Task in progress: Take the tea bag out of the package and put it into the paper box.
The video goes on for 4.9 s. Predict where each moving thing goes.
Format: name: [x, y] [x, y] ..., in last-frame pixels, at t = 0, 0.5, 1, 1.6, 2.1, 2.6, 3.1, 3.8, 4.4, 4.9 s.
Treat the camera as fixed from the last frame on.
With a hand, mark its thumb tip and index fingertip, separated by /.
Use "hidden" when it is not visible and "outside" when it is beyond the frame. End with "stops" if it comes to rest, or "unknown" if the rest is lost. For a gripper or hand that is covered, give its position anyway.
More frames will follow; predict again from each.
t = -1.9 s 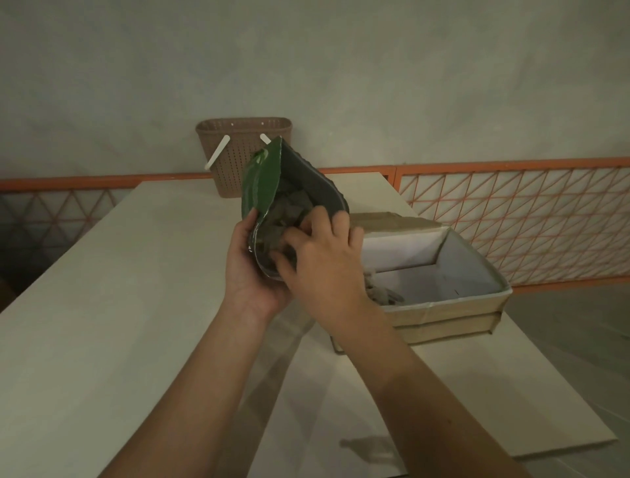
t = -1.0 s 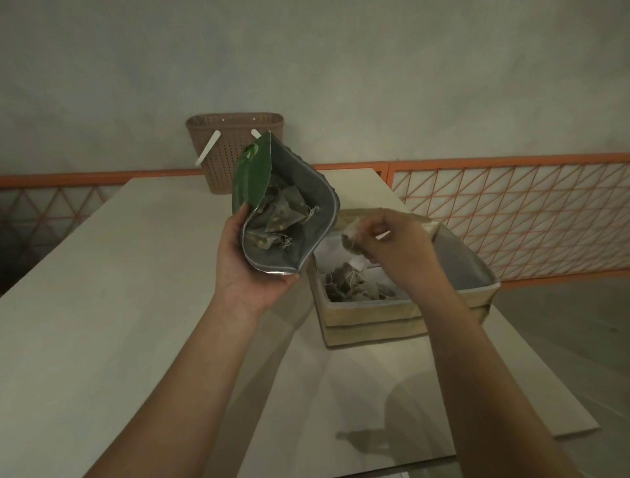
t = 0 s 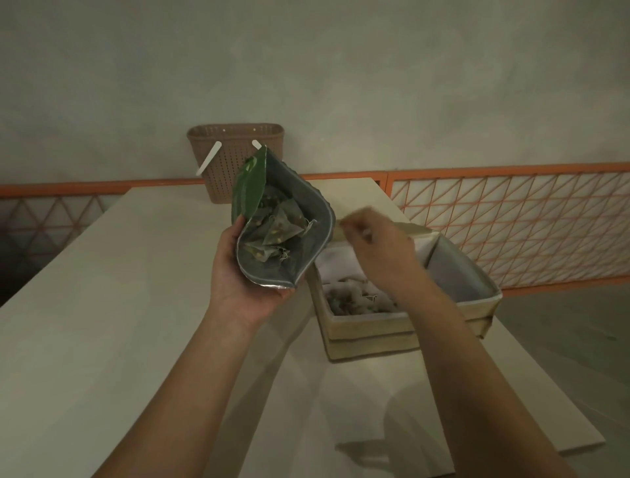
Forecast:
green foil tea pouch: [280, 217] [258, 220] [265, 222] [272, 226] [284, 224] [285, 219] [286, 220] [286, 213] [287, 220] [288, 221]
pyramid tea bag: hidden hidden hidden hidden [296, 259] [389, 206] [367, 290] hidden hidden hidden
pyramid tea bag: hidden hidden hidden hidden hidden hidden hidden [267, 259] [380, 222] [359, 292]
left hand: [252, 215]/[290, 210] [228, 209]/[281, 209] [246, 201]/[289, 200] [251, 210]/[290, 208] [249, 214]/[293, 215] [251, 211]/[288, 207] stops
right hand: [344, 222]/[339, 226] [276, 163]/[265, 149] [292, 171]/[283, 153] [297, 183]/[289, 156] [284, 269]/[304, 247] [390, 200]/[405, 201] [361, 273]/[359, 260] [263, 268]/[277, 263] [389, 210]/[394, 216] [354, 267]/[357, 280]

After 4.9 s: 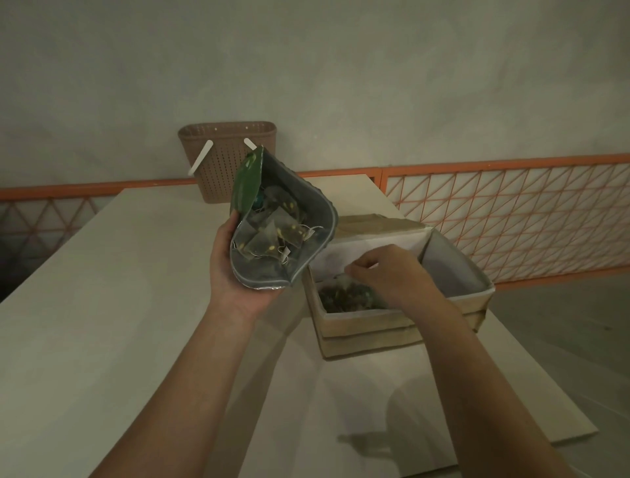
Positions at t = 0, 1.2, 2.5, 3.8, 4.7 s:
green foil tea pouch: [279, 219] [274, 214] [266, 210] [280, 215] [274, 210]
right hand: [347, 264]/[351, 277] [305, 225]/[315, 217] [281, 229]/[274, 216] [354, 245]/[358, 250] [273, 256]/[270, 242]

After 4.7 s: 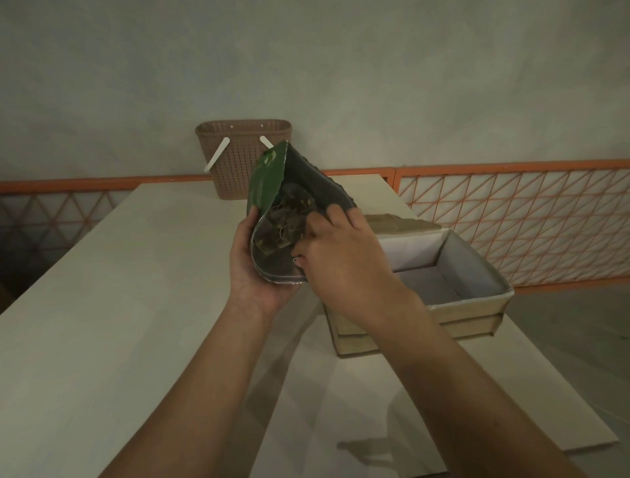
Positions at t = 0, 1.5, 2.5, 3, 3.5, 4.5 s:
green foil tea pouch: [292, 207] [307, 214] [277, 216] [282, 219] [287, 224] [304, 215]
pyramid tea bag: [298, 248] [360, 293] hidden hidden hidden hidden
left hand: [263, 210]/[302, 206] [273, 205]/[308, 200] [240, 193]/[292, 189] unknown
right hand: [292, 252]/[288, 239] [362, 272]/[354, 268] [292, 148]/[281, 129] [305, 159]/[291, 135] [308, 169]/[303, 146] [398, 202]/[415, 209]

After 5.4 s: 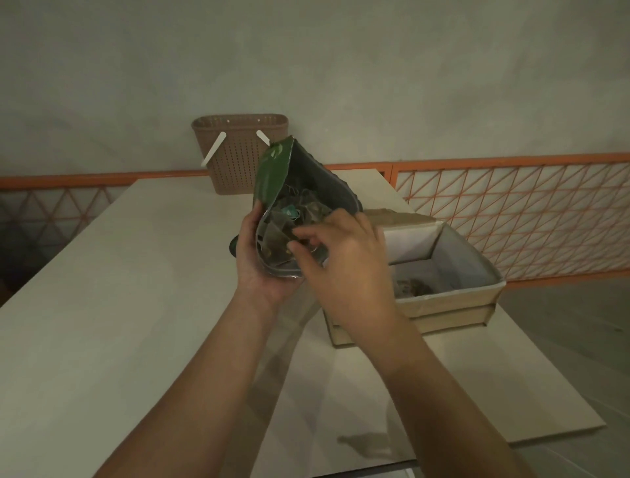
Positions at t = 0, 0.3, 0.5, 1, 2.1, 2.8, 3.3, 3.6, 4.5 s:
pyramid tea bag: [276, 244] [272, 249] [281, 249] [377, 203] hidden hidden hidden hidden hidden
pyramid tea bag: hidden hidden hidden [270, 239] [272, 237] [315, 205] [409, 212] [393, 263] hidden
right hand: [293, 243]/[297, 229] [274, 259]/[283, 255] [289, 261]/[291, 258] [379, 197]/[386, 186] [292, 227]/[293, 219] [333, 201]/[333, 201] [430, 200]/[428, 197] [392, 260]/[382, 257] [324, 208]/[326, 207]

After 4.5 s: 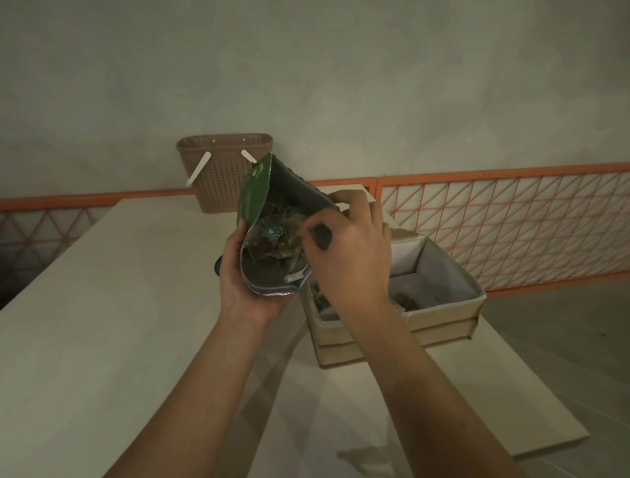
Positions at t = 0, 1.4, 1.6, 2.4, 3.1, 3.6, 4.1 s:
pyramid tea bag: hidden [295, 246] [295, 248] [316, 235] [365, 295] hidden hidden
right hand: [306, 228]/[308, 227] [300, 268]/[307, 248] [296, 264]/[314, 247] [373, 181]/[374, 183] [365, 274]/[357, 280] [314, 249]/[316, 239] [295, 253]/[304, 245]

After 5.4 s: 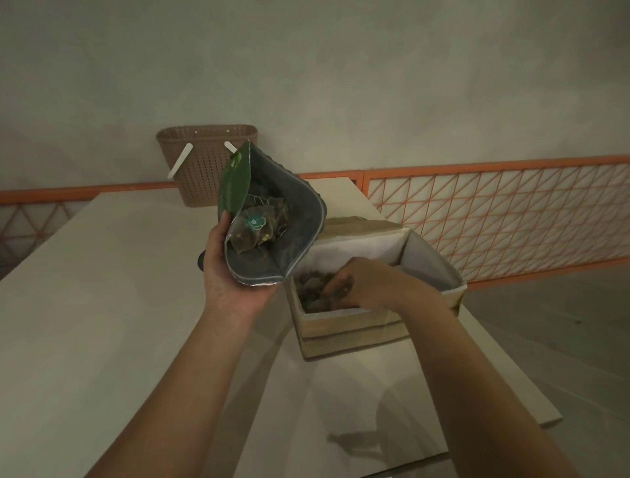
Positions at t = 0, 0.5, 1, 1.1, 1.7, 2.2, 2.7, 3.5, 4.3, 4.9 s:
green foil tea pouch: [270, 214] [269, 212] [262, 215] [257, 211] [260, 206] [270, 212] stops
pyramid tea bag: hidden hidden hidden hidden hidden [306, 182] [335, 261] hidden hidden hidden
pyramid tea bag: hidden hidden hidden hidden hidden hidden [276, 246] [273, 247] [352, 250] [332, 278]
left hand: [235, 213]/[272, 201] [234, 212]/[269, 202] [235, 212]/[274, 203] [235, 216]/[271, 209] [229, 216]/[260, 207] [236, 209]/[271, 201] [241, 208]/[275, 198] [238, 213]/[276, 206] stops
right hand: [330, 303]/[320, 294] [336, 267]/[342, 267] [293, 215]/[289, 212] [264, 225]/[252, 217] [243, 239]/[250, 235] [327, 172]/[325, 171] [344, 250]/[343, 252] [267, 248]/[281, 238] [354, 246]/[358, 242] [330, 259]/[330, 273]

